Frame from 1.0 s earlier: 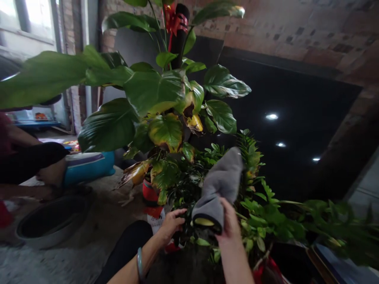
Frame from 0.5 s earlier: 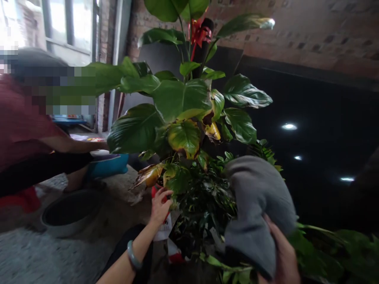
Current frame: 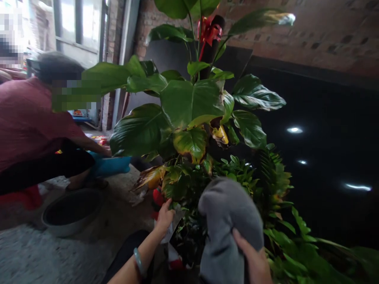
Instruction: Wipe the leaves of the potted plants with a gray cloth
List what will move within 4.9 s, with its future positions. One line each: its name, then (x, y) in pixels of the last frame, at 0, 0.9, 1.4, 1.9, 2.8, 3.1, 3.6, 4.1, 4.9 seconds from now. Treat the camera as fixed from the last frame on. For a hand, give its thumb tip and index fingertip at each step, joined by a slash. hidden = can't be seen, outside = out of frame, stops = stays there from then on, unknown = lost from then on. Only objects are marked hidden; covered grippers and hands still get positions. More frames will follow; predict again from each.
gray cloth: (230, 229) (209, 275) (208, 266) (224, 247) (254, 241) (248, 243) (242, 264) (231, 276) (220, 203)
left hand: (174, 211)/(173, 200) outside/(206, 273) outside/(198, 269) (229, 260)/(213, 231) (253, 252)/(256, 238) (252, 247)/(250, 230) (244, 274)/(244, 253) outside/(231, 268) (222, 219)/(217, 203)
right hand: (231, 216)/(233, 218) outside/(205, 281) outside (281, 261)/(270, 258) (272, 259)/(264, 254) (273, 262)/(267, 258) (275, 264)/(270, 260) (264, 260)/(260, 257) (263, 263)/(262, 263)

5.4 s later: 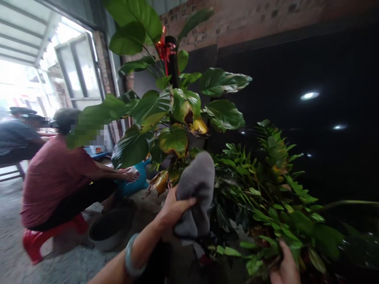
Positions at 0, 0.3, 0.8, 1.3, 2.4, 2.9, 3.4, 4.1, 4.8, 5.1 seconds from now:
gray cloth: (196, 195) (187, 237) (181, 232) (177, 208) (201, 187) (196, 171) (220, 189) (256, 202) (263, 232) (250, 188)
left hand: (197, 203)/(195, 190) (188, 231)/(189, 219) (184, 228)/(184, 218) (180, 209)/(178, 200) (199, 198)/(200, 186) (198, 188)/(194, 178) (219, 199)/(214, 188) (246, 213)/(250, 202) (250, 234)/(255, 227) (242, 196)/(246, 184)

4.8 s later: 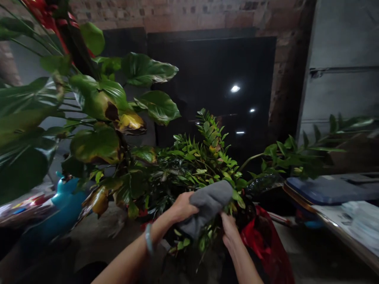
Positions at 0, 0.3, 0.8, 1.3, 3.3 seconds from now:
gray cloth: (206, 205) (190, 173) (177, 188) hidden (184, 174)
left hand: (197, 211)/(201, 204) (183, 183)/(187, 171) (169, 195)/(175, 183) unknown
right hand: (216, 206)/(217, 209) (216, 204)/(216, 206) (218, 206)/(219, 206) (218, 205)/(218, 208) (210, 211)/(212, 215)

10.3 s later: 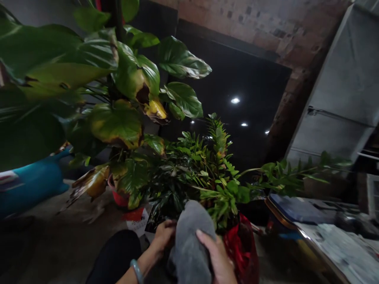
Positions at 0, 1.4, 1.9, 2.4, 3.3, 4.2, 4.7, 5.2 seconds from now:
gray cloth: (193, 241) (218, 187) (228, 177) (191, 224) (151, 219) (175, 172) (186, 189) (169, 196)
left hand: (178, 227)/(179, 219) (164, 207)/(163, 210) (165, 211)/(163, 214) (136, 214)/(134, 206) unknown
right hand: (204, 226)/(202, 224) (211, 185)/(218, 186) (217, 180)/(225, 180) (190, 229)/(196, 216) (152, 218)/(153, 209) (169, 177)/(178, 168) (184, 185)/(188, 172) (173, 194)/(172, 178)

